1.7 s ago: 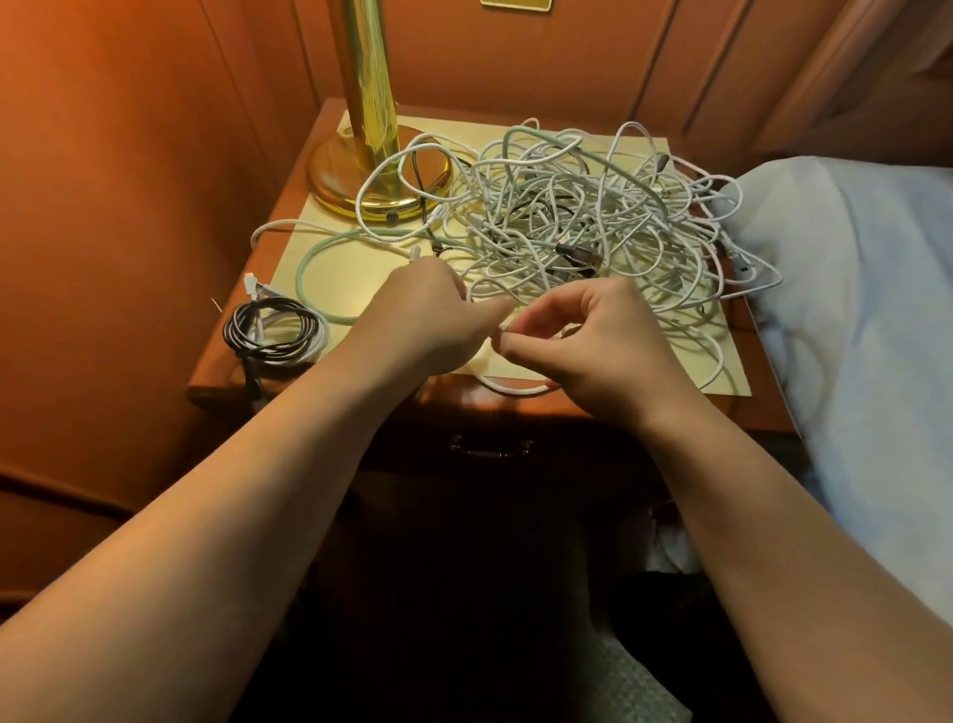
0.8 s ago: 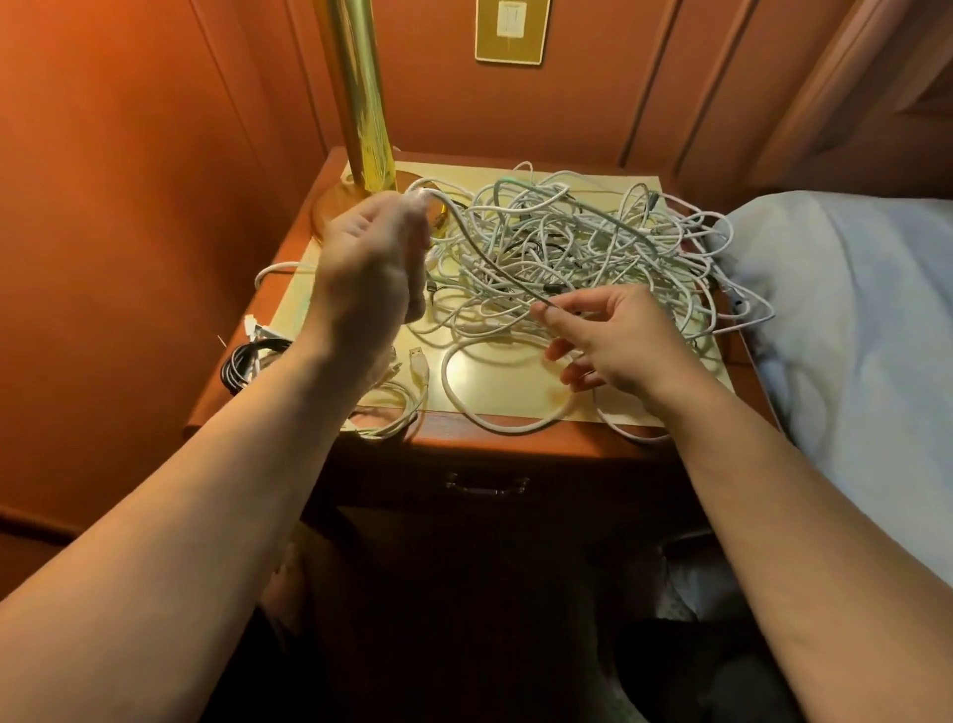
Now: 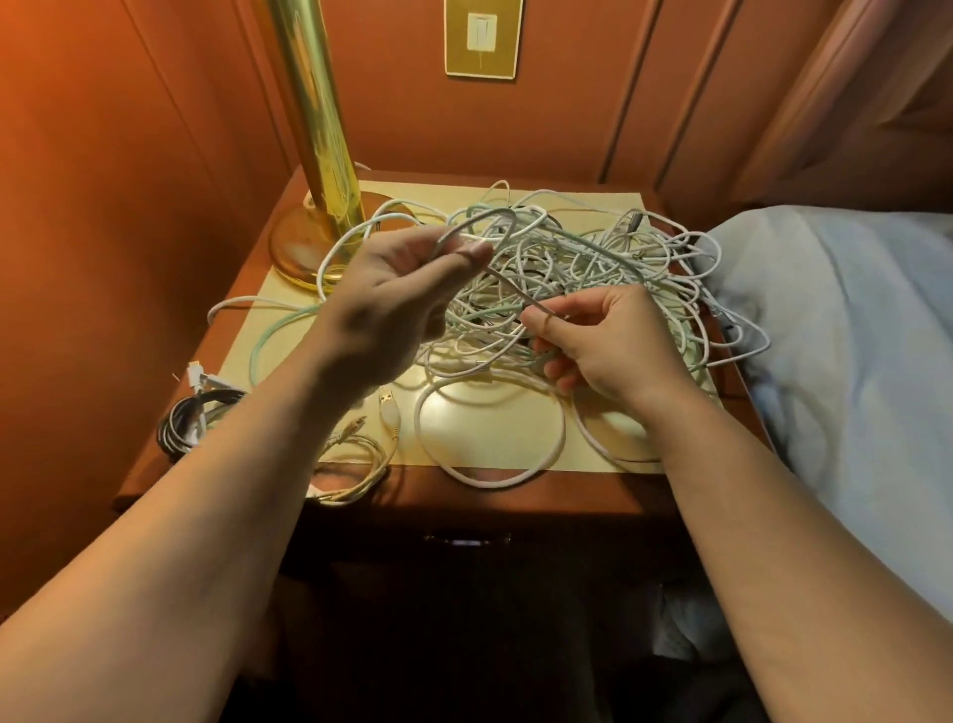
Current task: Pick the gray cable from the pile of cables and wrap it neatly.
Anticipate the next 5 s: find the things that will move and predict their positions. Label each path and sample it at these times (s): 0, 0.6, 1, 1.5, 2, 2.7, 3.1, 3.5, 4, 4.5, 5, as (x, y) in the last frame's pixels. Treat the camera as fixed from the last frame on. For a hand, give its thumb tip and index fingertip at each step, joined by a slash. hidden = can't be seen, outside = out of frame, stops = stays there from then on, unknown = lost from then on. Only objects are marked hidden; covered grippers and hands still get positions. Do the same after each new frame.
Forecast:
gray cable: (482, 246) (533, 259) (521, 262) (412, 141) (504, 258) (438, 165) (444, 189) (473, 240) (441, 223) (363, 206) (255, 175)
left hand: (479, 254)/(461, 291) (556, 322)/(511, 300) (542, 299)/(546, 298) (440, 183)/(439, 183) (534, 277)/(514, 286) (475, 181)/(480, 195) (474, 213)/(477, 225) (542, 296)/(515, 282) (505, 269)/(494, 265) (435, 241)/(428, 260) (315, 175)/(302, 196)
right hand: (525, 314)/(530, 316) (522, 306)/(528, 305) (526, 321)/(522, 316) (540, 290)/(548, 294) (551, 298)/(556, 299) (577, 307)/(582, 322) (504, 312)/(496, 301) (546, 248)/(544, 255) (553, 249)/(530, 238) (406, 315)/(422, 318) (414, 330)/(412, 359)

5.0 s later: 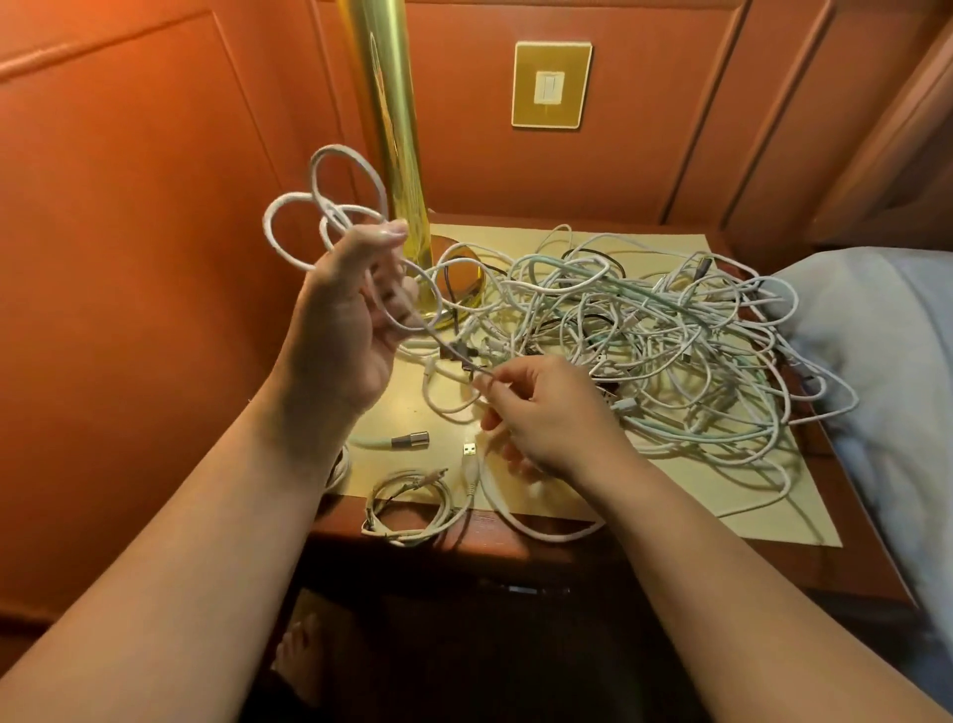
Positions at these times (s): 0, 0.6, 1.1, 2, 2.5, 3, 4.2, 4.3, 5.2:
gray cable: (351, 236) (479, 290) (542, 313) (545, 283) (595, 547) outside outside outside outside
left hand: (407, 237)/(394, 256) (524, 320)/(501, 340) (599, 356)/(588, 335) (589, 331)/(583, 337) unknown
right hand: (482, 375)/(479, 403) (605, 266)/(567, 270) (630, 290)/(575, 280) (588, 383)/(579, 395) (599, 476)/(580, 476) outside outside outside outside

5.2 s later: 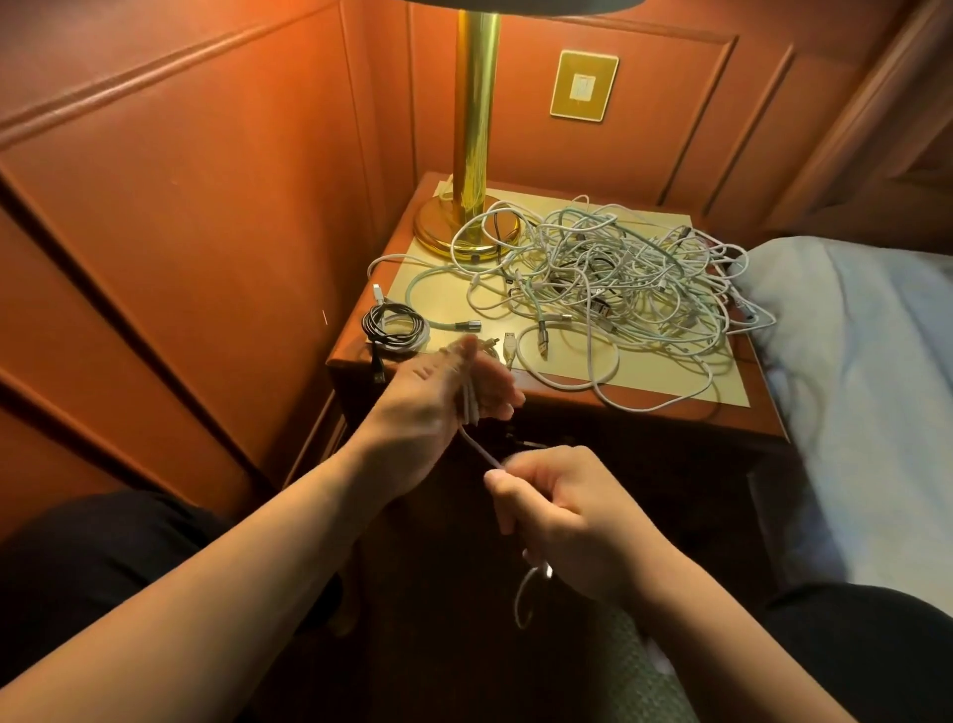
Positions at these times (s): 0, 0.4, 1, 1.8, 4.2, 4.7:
gray cable: (471, 417) (543, 444) (480, 417) (520, 433) (486, 394) (447, 382)
left hand: (473, 340)/(515, 391) (547, 391)/(554, 489) (477, 353)/(519, 362) (537, 395)/(519, 450) (474, 321)/(492, 385) (428, 320)/(398, 367)
right hand: (485, 465)/(506, 524) (566, 414)/(573, 416) (485, 470)/(509, 548) (548, 393)/(543, 428) (501, 394)/(496, 414) (529, 434)/(534, 479)

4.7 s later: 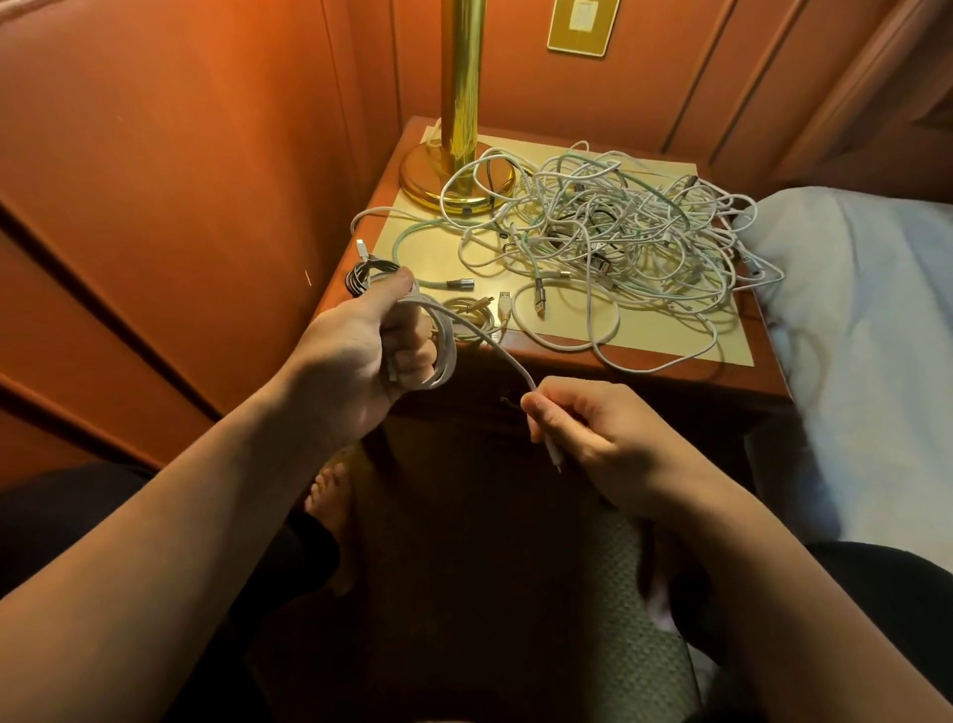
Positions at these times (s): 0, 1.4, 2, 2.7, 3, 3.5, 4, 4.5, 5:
gray cable: (438, 343) (504, 411) (513, 414) (480, 471) (444, 406) (465, 416) (479, 426) (529, 371) (536, 393)
left hand: (416, 275)/(383, 326) (503, 344)/(489, 420) (501, 348)/(481, 405) (508, 411)/(480, 469) (478, 314)/(420, 361) (463, 322)/(459, 395) (477, 313)/(505, 384) (529, 374)/(493, 325) (543, 437)/(529, 429)
right hand: (527, 397)/(533, 444) (512, 429)/(484, 457) (492, 455)/(505, 420) (431, 541)/(440, 553) (416, 506)/(426, 511) (459, 432)/(466, 426) (488, 394)/(454, 395) (568, 333)/(563, 373) (578, 363)/(610, 404)

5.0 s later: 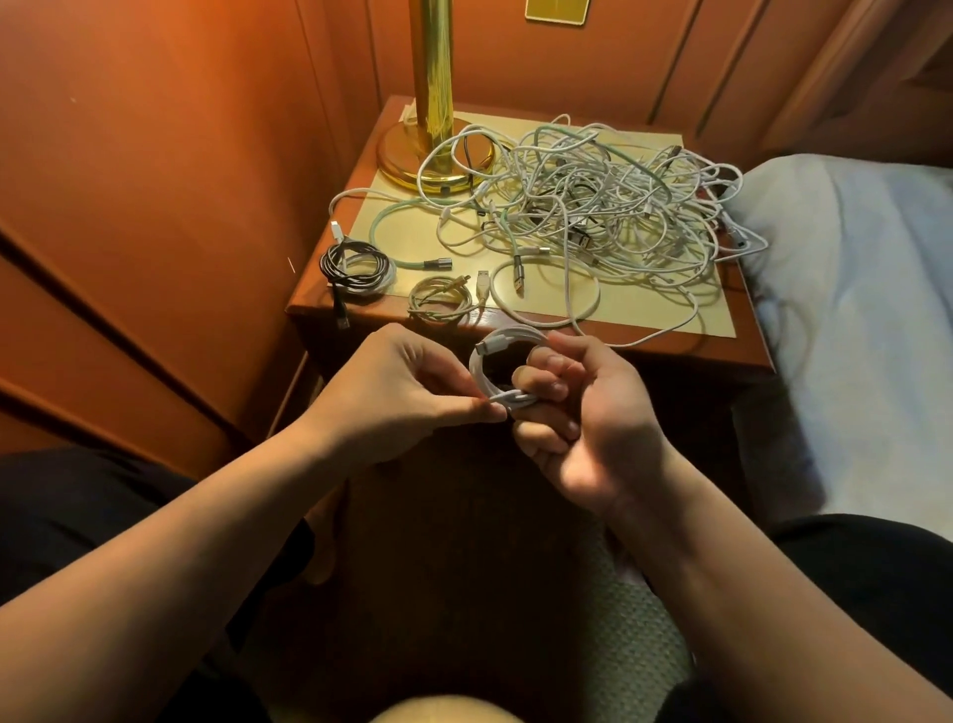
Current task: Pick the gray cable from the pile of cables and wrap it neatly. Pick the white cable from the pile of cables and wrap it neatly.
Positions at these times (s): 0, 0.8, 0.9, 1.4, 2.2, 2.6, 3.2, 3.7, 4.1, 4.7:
gray cable: (503, 367) (497, 358) (496, 359) (499, 368) (479, 327) (452, 284) (443, 268) (453, 271) (443, 272) (443, 270)
white cable: (545, 291) (545, 291) (545, 291) (545, 291) (545, 291) (545, 291) (545, 291) (545, 291) (545, 291) (501, 263)
left hand: (509, 410)/(497, 404) (516, 405)/(504, 383) (516, 415)/(514, 387) (528, 417)/(536, 377) (465, 294)/(482, 331) (455, 280)/(439, 288) (450, 249)/(425, 261) (477, 306)/(457, 285) (449, 298)/(438, 287) (496, 259)/(477, 255)
right hand: (548, 336)/(575, 375) (530, 338)/(550, 374) (525, 344)/(546, 376) (515, 341)/(505, 365) (511, 293)/(520, 326) (480, 260)/(479, 287) (463, 258)/(468, 261) (493, 246)/(493, 258) (503, 257)/(502, 264) (511, 305)/(523, 306)

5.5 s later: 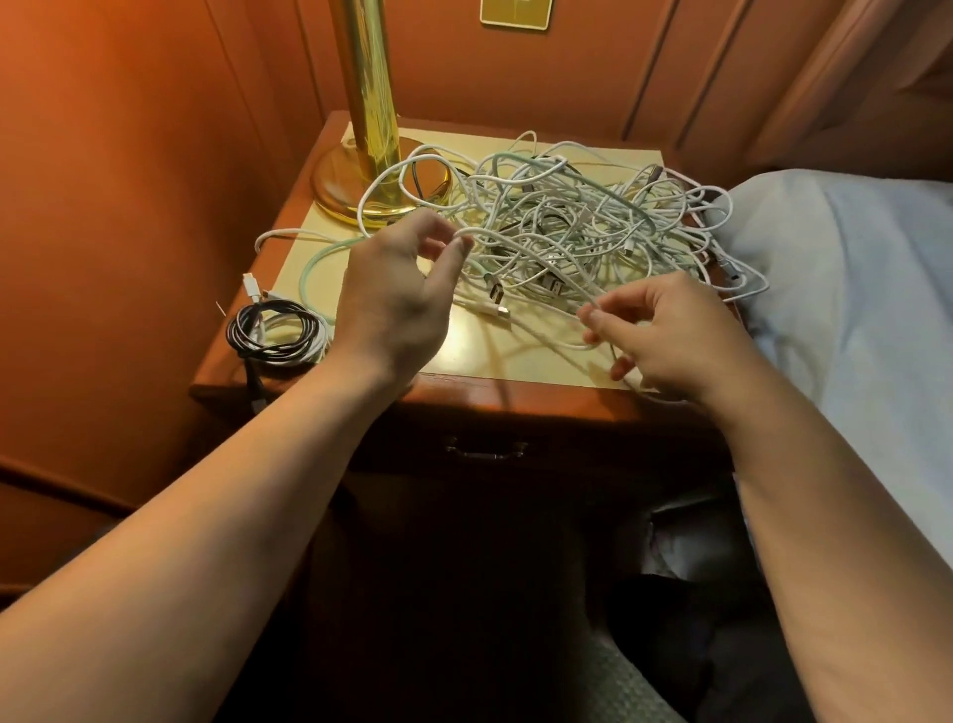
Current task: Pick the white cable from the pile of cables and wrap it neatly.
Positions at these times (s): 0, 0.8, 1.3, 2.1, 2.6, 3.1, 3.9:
white cable: (518, 259) (546, 221) (480, 172) (488, 247) (565, 240) (590, 247) (512, 377)
left hand: (467, 227)/(461, 244) (505, 282)/(503, 256) (465, 216)/(460, 205) (466, 284)/(452, 262) (441, 268)/(435, 261) (510, 212)/(493, 203) (505, 260)/(496, 281)
right hand: (583, 309)/(585, 321) (568, 228)/(541, 216) (494, 294)/(495, 274) (511, 236)/(489, 260) (658, 174)/(620, 214) (672, 176)/(678, 225) (529, 439)/(509, 498)

